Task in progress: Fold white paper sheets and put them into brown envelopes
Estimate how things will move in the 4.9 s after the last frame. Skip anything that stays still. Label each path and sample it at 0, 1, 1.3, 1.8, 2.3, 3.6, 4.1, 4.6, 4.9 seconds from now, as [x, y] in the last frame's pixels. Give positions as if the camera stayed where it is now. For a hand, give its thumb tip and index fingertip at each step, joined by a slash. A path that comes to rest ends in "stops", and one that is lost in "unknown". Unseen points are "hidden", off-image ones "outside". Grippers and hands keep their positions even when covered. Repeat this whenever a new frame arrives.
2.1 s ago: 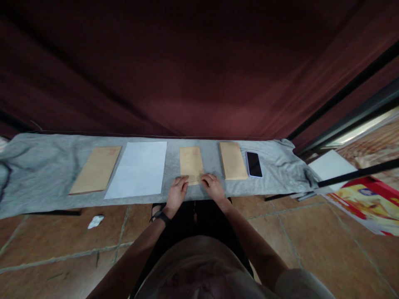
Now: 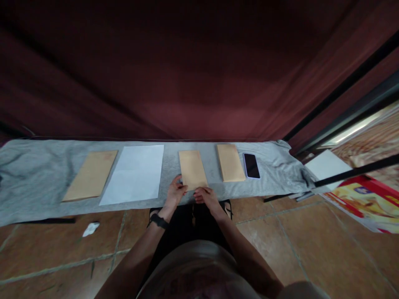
left hand: [190, 186]/[185, 177] [198, 161]/[200, 154] [200, 169]/[202, 161] [204, 187]/[207, 178] [204, 206]/[207, 190] [204, 210]/[207, 190] [204, 208]/[206, 191] [200, 206]/[204, 192] [194, 205]/[197, 191]
right hand: [199, 187]/[196, 192] [204, 195]/[198, 189] [206, 195]/[198, 189] [207, 193]/[203, 188] [207, 193]/[202, 188] [191, 165]/[192, 156] [197, 175]/[194, 166] [203, 194]/[200, 182] [206, 199]/[202, 187]

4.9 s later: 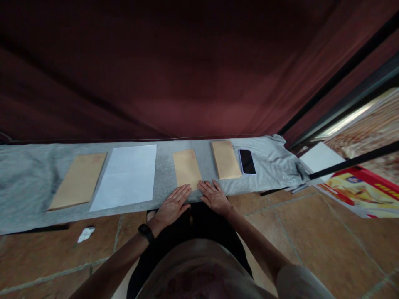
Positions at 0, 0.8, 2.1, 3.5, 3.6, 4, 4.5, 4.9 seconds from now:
left hand: [190, 206]/[192, 191] [188, 202]/[191, 191] [193, 160]/[190, 151] [197, 178]/[199, 168] [197, 179]/[199, 168] [198, 182]/[200, 172] [197, 188]/[200, 178] [196, 198]/[199, 187]
right hand: [202, 199]/[197, 186] [200, 200]/[197, 189] [201, 198]/[197, 188] [201, 197]/[197, 188] [201, 197]/[197, 188] [201, 198]/[197, 188] [201, 197]/[197, 187] [199, 188]/[195, 180]

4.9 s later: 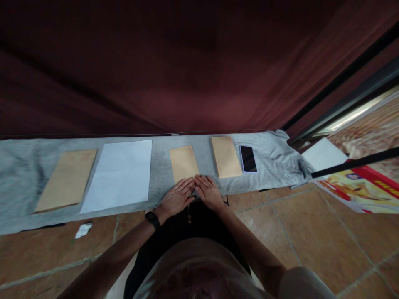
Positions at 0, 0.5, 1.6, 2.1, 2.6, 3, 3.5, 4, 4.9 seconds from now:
left hand: [194, 199]/[197, 186] [195, 199]/[198, 185] [194, 197]/[198, 184] [190, 192]/[195, 183] [190, 191]/[191, 178] [180, 178]/[182, 168] [183, 179]/[182, 172] [179, 176]/[176, 166] [192, 181]/[193, 170]
right hand: [197, 188]/[193, 179] [191, 170]/[189, 162] [184, 157]/[187, 148] [201, 183]/[199, 180] [198, 180]/[193, 178] [199, 179]/[193, 173] [191, 194]/[186, 184] [193, 198]/[189, 188] [194, 198]/[189, 188]

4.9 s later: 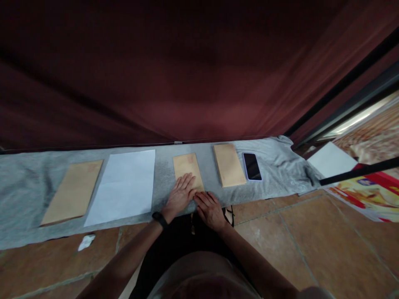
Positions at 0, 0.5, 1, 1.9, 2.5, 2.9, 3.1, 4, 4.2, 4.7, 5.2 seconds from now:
left hand: [195, 191]/[196, 179] [195, 165]/[196, 156] [197, 171]/[199, 161] [200, 196]/[205, 184] [200, 208]/[201, 189] [190, 213]/[195, 197] [186, 214]/[191, 199] [182, 216]/[187, 200] [189, 215]/[191, 199] [196, 215]/[196, 198] [192, 179]/[193, 166]

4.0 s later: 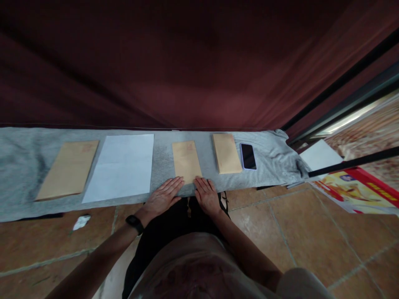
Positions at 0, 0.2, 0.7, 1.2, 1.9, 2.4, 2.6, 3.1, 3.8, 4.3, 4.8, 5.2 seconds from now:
small brown envelope: [187, 162] [186, 162] [186, 161] [186, 162] [186, 163] [186, 160] [186, 161] [186, 161] [187, 162] [186, 162] [186, 160] [201, 156]
left hand: [180, 198]/[184, 183] [187, 197]/[188, 183] [193, 198]/[193, 182] [191, 164]/[191, 152] [196, 163]/[196, 151] [198, 179]/[199, 164] [198, 184]/[200, 168] [195, 193]/[198, 176] [185, 200]/[187, 181] [182, 190]/[183, 180] [183, 179]/[179, 169] [189, 177]/[186, 171]
right hand: [196, 191]/[193, 181] [197, 191]/[194, 180] [196, 190]/[193, 180] [198, 189]/[194, 179] [198, 189]/[194, 179] [198, 189]/[195, 180] [198, 190]/[194, 182] [198, 190]/[195, 180] [199, 189]/[198, 179] [191, 193]/[188, 183] [189, 189]/[187, 178] [203, 175]/[202, 181]

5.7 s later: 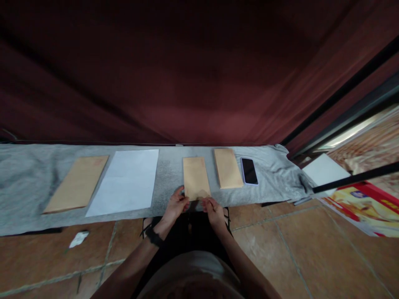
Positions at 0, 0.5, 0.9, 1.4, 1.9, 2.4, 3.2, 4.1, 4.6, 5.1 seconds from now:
small brown envelope: [196, 178] [196, 177] [195, 177] [196, 178] [195, 178] [196, 175] [196, 174] [196, 176] [196, 173] [202, 170]
left hand: [191, 197]/[186, 187] [189, 194]/[190, 187] [202, 177]/[201, 166] [204, 171]/[206, 163] [204, 181]/[207, 172] [203, 189]/[208, 180] [197, 208]/[204, 195] [197, 210]/[202, 196] [186, 192]/[184, 183] [200, 192]/[198, 190]
right hand: [205, 200]/[200, 201] [202, 207]/[200, 195] [202, 209]/[200, 195] [202, 210]/[200, 195] [203, 210]/[200, 195] [203, 210]/[200, 195] [209, 202]/[207, 192] [207, 193]/[208, 189] [209, 192]/[209, 190] [216, 189]/[216, 187]

